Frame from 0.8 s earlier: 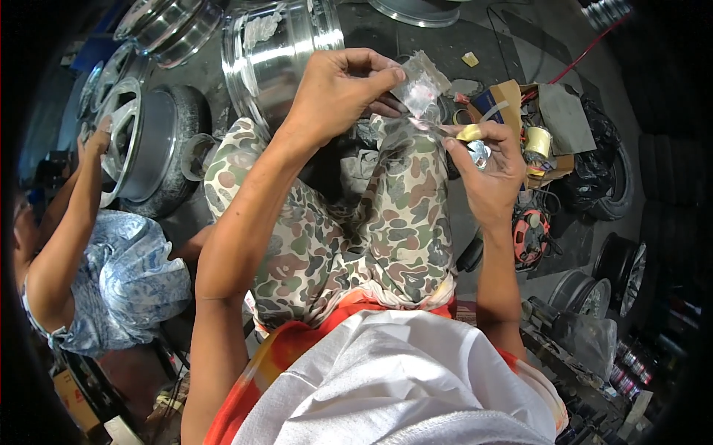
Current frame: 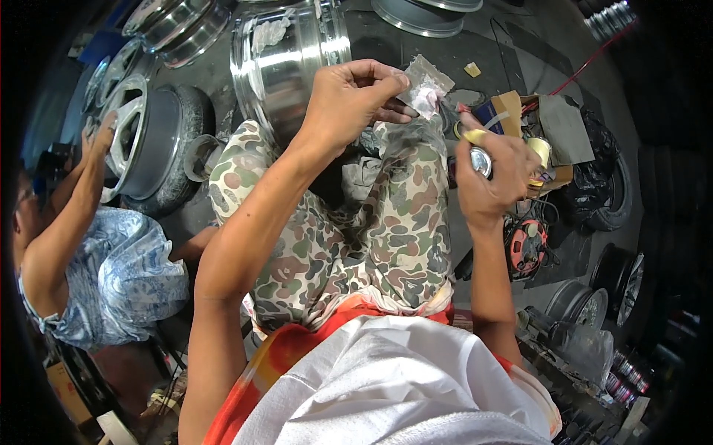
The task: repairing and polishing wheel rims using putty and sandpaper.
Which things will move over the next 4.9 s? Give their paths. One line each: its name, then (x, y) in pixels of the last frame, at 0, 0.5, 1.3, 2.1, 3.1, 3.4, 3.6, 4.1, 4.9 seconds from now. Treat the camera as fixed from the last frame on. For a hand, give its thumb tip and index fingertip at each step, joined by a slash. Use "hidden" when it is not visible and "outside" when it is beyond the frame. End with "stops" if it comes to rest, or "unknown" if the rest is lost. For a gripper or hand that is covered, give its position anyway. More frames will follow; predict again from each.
small metal spreader with pink putty: (424, 88) (429, 94) (435, 103) (446, 159) (509, 184) stops
crumpled grey rag: (360, 177) (360, 177) (360, 177) hidden (368, 190) (377, 193) (374, 193) (373, 192) (368, 195)
left hand: (405, 81)/(406, 84) (412, 84)/(412, 85) (410, 94)/(416, 98) (426, 147)/(424, 144) (388, 174)/(381, 169) (384, 168)/(384, 176) (376, 166)/(380, 167) (395, 185)/(395, 183) (381, 182)/(379, 185)
right hand: (467, 141)/(478, 139) (465, 136)/(482, 132) (456, 142)/(463, 145) (467, 222)/(475, 217) (483, 294)/(488, 289) (482, 284)/(487, 279) (475, 271)/(480, 267) (481, 285)/(486, 281) (474, 292)/(479, 289)

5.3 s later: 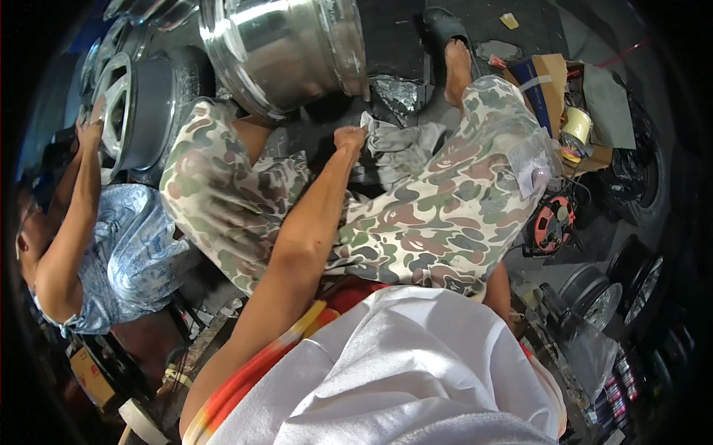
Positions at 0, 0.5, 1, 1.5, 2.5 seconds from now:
small metal spreader with pink putty: (533, 165) (460, 130) (327, 0) (262, 18) outside
crumpled grey rag: (399, 148) (379, 152) stops
left hand: (368, 136)/(366, 139) (461, 103)/(450, 117) (308, 13)/(315, 11) (212, 42)/(223, 40) (229, 12)/(242, 15)
right hand: (486, 229)/(491, 228) (472, 187)/(478, 190) (546, 182)/(557, 164) (371, 55)/(413, 6) (292, 22)/outside

